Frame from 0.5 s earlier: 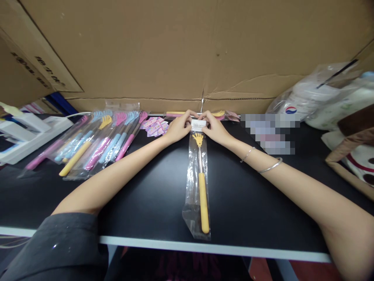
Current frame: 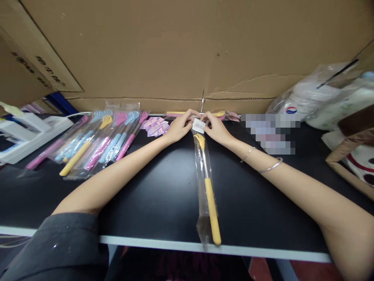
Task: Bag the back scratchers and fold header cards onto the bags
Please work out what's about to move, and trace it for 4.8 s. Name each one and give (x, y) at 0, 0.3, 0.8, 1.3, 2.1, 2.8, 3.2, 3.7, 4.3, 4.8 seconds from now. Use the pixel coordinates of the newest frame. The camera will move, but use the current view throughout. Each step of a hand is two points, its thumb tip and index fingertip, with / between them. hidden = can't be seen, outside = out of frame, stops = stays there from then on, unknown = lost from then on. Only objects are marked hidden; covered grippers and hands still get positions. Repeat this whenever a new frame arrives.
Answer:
yellow back scratcher in clear bag: (206, 186) (218, 189) (221, 190) (212, 180) (214, 181) (215, 178) (212, 176) (211, 176) (204, 178) (205, 178)
right hand: (203, 128)/(201, 123) (199, 129)/(202, 126) (199, 129)/(202, 124) (205, 115)/(205, 120) (199, 119)/(202, 122) (205, 113)/(206, 118) (203, 115)/(206, 119) (205, 116)/(207, 120) (206, 113)/(211, 123) (204, 112)/(210, 123)

